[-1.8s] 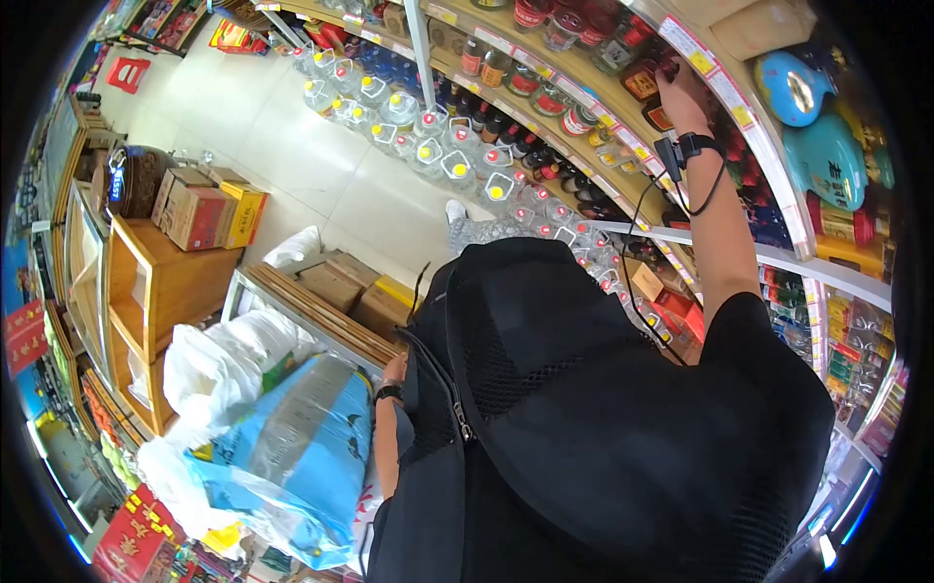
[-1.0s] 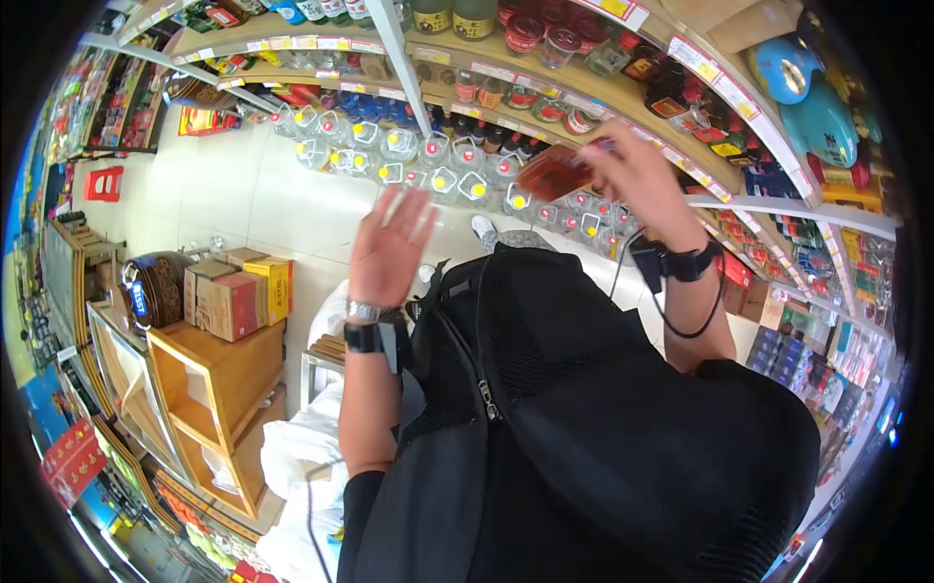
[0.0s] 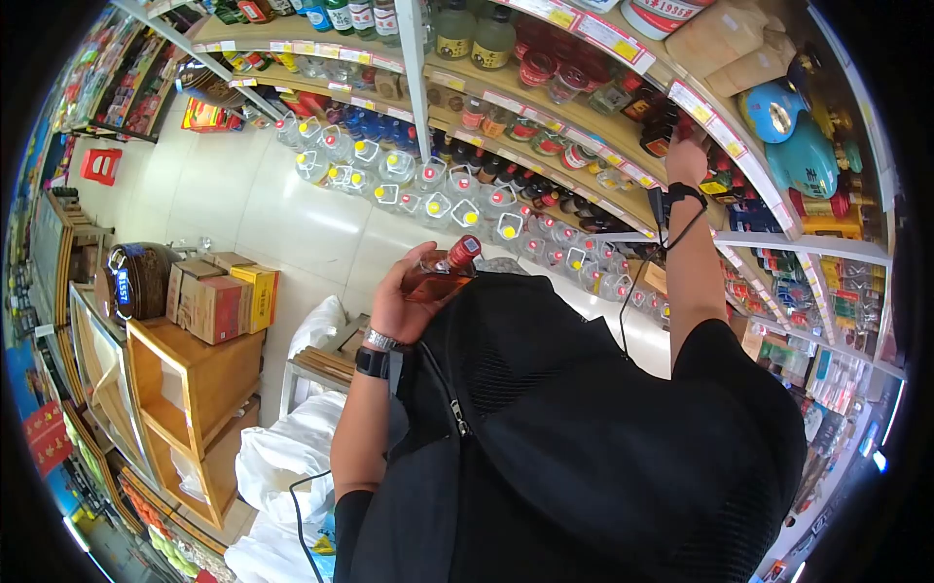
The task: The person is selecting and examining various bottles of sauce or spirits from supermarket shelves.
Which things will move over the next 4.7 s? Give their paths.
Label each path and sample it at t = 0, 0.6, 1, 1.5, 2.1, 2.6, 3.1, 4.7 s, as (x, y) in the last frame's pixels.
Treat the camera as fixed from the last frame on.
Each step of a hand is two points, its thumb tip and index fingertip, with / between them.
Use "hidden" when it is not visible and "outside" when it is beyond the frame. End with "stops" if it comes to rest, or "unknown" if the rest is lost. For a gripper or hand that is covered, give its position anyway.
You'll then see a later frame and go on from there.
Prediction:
flat amber liquor bottle with dark red cap: (439, 271) (471, 286) (469, 294) (464, 275) (593, 179) (637, 118) stops
flat dark liquor bottle with bright red cap: (660, 131) (552, 184) (460, 258) (453, 245) (489, 221) (479, 220) hidden (659, 141)
left hand: (406, 251)/(433, 239) (443, 249)/(463, 232) (421, 251)/(457, 237) (410, 251)/(461, 248) (462, 211)/(505, 210) (457, 214)/(492, 210) unknown
right hand: (677, 121)/(698, 122) (587, 167)/(591, 165) (482, 252)/(491, 237) (486, 269)/(501, 212) (619, 161)/(627, 156) (654, 107)/(669, 105) (650, 100)/(661, 102) (675, 135)/(688, 138)

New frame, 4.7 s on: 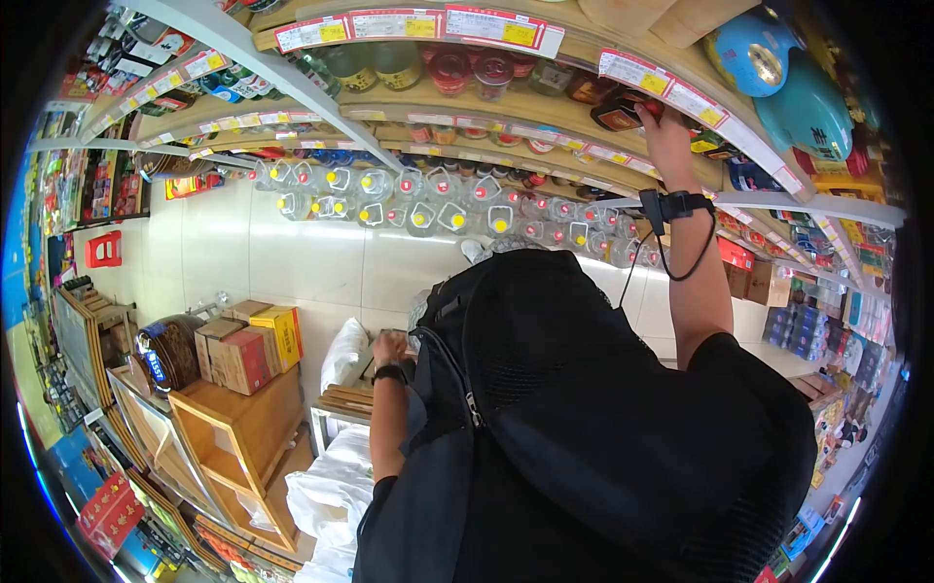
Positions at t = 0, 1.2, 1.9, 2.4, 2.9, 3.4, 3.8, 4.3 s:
small clear liquor bottle with gold cap: hidden (651, 123) (650, 124) (645, 163) (371, 311) (348, 330) (341, 347) (329, 359)
pale yellow liquor bottle with orange-red cap: (550, 77) (550, 77) (550, 77) (550, 77) (550, 77) (546, 76) (550, 78) (514, 139)
left hand: (386, 328)/(393, 326) (418, 349)/(418, 349) (384, 300)/(387, 292) (321, 272)/(348, 251) (363, 264)/(396, 254) (341, 283)/(367, 273) (324, 282)/(361, 270) (328, 302)/(356, 256)
right hand: (637, 103)/(655, 100) (662, 103)/(677, 113) (658, 108)/(673, 109) (662, 144)/(676, 145) (415, 282)/(421, 259) (549, 68)/(570, 58) (551, 57)/(574, 31) (520, 126)/(535, 112)

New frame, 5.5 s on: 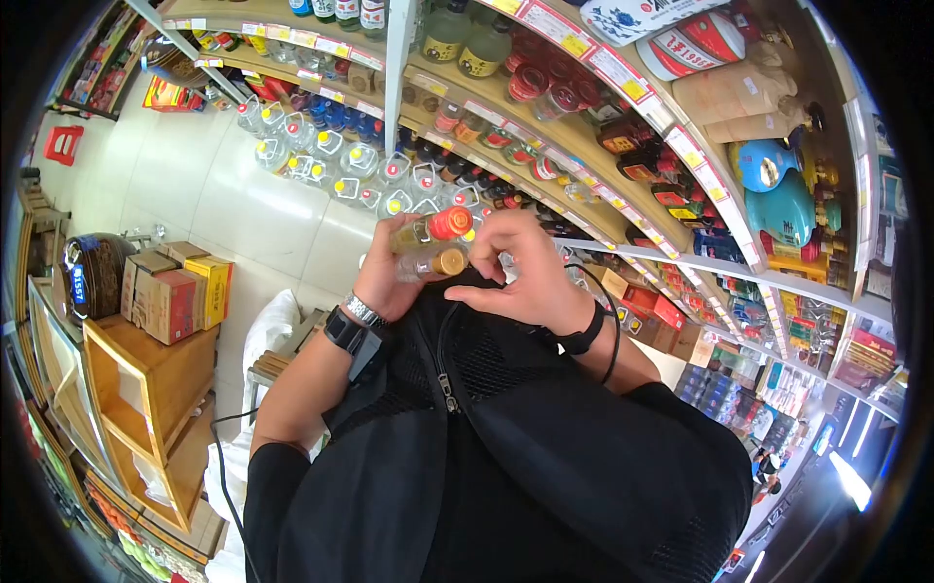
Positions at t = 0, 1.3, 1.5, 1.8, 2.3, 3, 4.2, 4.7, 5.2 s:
small clear liquor bottle with gold cap: (429, 262) (659, 193) (654, 188) (654, 187) (664, 184) stops
pale yellow liquor bottle with orange-red cap: (429, 230) (428, 225) (423, 226) (414, 228) (429, 224) (511, 172) (595, 121) stops
left hand: (399, 208)/(436, 216) (418, 206)/(445, 215) (415, 207)/(444, 214) (419, 208)/(446, 214) (429, 201)/(456, 211) (429, 211)/(451, 208) (392, 219)/(403, 214) (389, 217)/(401, 214) (317, 248)/(320, 248)
right hand: (454, 289)/(475, 235) (673, 191)/(678, 185) (666, 183)/(675, 175) (666, 179)/(677, 173) (583, 210)/(585, 191) (577, 177)/(590, 165) (611, 111)/(627, 112) (608, 125)/(626, 122) (510, 315)/(511, 311)

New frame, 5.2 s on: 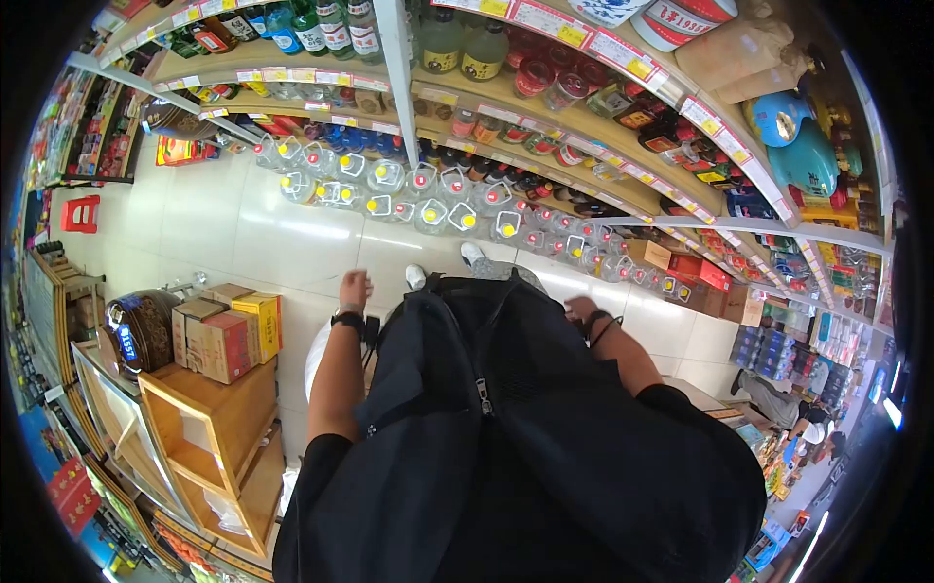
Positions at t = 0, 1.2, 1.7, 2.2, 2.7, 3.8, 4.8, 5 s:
left hand: (362, 272)/(365, 270) (437, 299)/(439, 290) (281, 264)/(282, 256) (276, 201)/(284, 192) (245, 267)/(245, 272) (261, 250)/(264, 250) (226, 297)/(225, 300) (199, 296)/(202, 299)
right hand: (561, 305)/(561, 300) (516, 294)/(516, 295) (462, 284)/(464, 272) (420, 343)/(420, 334) (392, 333)/(397, 325) (386, 328)/(393, 327) (313, 325)/(316, 323) (282, 328)/(288, 330)

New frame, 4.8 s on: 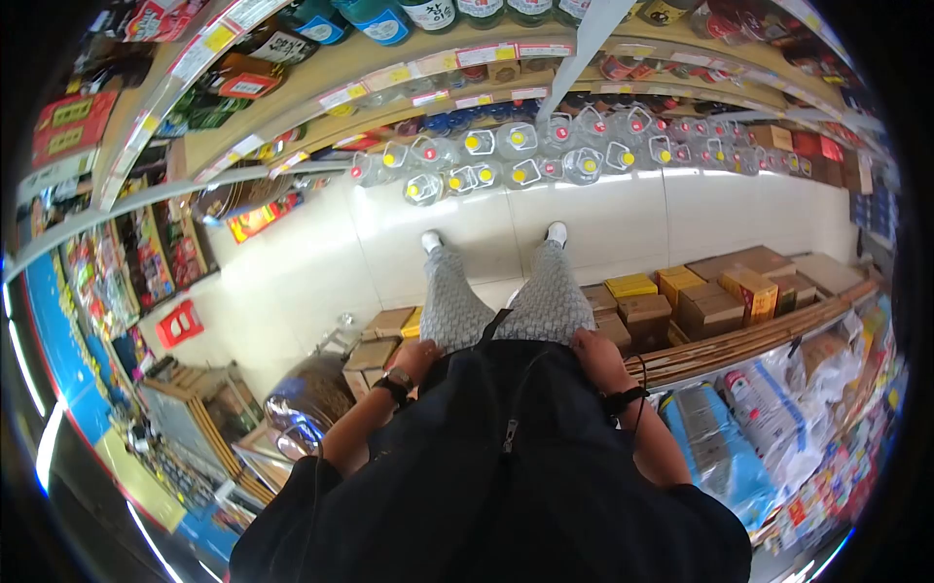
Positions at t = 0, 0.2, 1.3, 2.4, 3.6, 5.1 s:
clear crooked-neck bottle with copper cap: hidden hidden (358, 104) (357, 111) (413, 111) (439, 141)
clear crooked-neck bottle with copper cap: hidden hidden (401, 95) hidden (405, 89) (416, 125)
left hand: (436, 350)/(433, 352) (404, 364)/(407, 364) (380, 129)/(382, 129) (362, 129)/(365, 126) (377, 126)/(385, 112) (393, 131)/(402, 112)
right hand: (575, 344)/(575, 341) (539, 361)/(541, 358) (422, 114)/(420, 105) (346, 117)/(346, 107) (394, 88)/(399, 80) (414, 137)/(419, 127)

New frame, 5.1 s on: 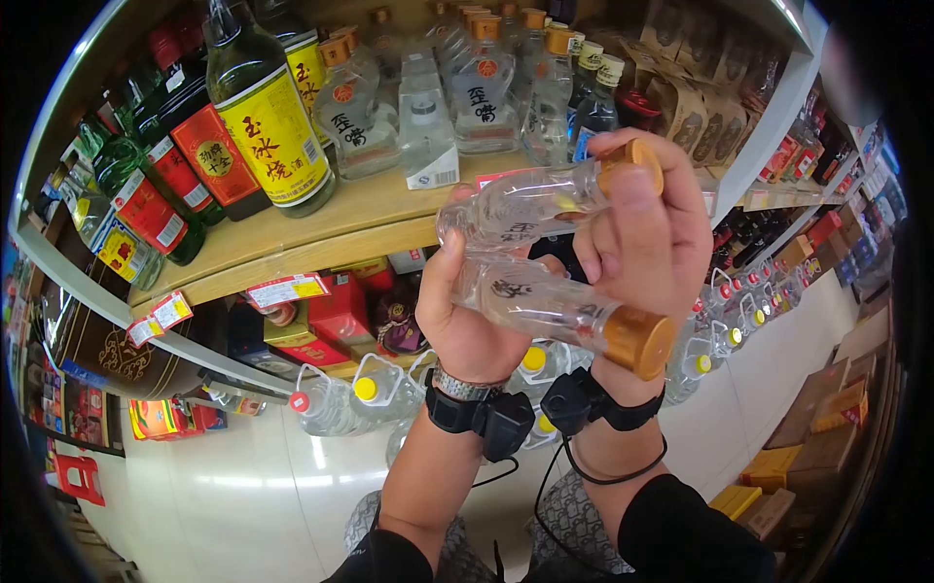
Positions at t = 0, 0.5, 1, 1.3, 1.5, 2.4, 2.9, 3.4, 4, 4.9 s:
clear crooked-neck bottle with copper cap: (552, 308) (507, 213) (574, 188) (546, 197) (552, 189) (582, 141) (582, 146) (563, 141) (537, 148) (499, 131)
clear crooked-neck bottle with copper cap: (537, 201) (448, 156) (307, 184) (308, 178) (300, 171) (340, 151) (340, 147) (352, 142) (354, 141) (360, 136)
left hand: (440, 229)/(472, 180) (366, 235)/(419, 177) (322, 223)/(284, 212) (328, 205)/(280, 218) (331, 197)/(284, 211) (361, 192)/(307, 198) (372, 188)/(318, 196) (373, 204)/(361, 192) (380, 207)/(350, 179) (496, 216)/(479, 159)
right hand: (608, 170)/(607, 146) (472, 254)/(497, 168) (621, 174)/(611, 141) (585, 191)/(582, 139) (557, 190)/(582, 126) (582, 154)/(611, 128) (596, 150)/(611, 142) (584, 156)/(612, 127) (541, 160)/(573, 115) (522, 165)/(551, 127)

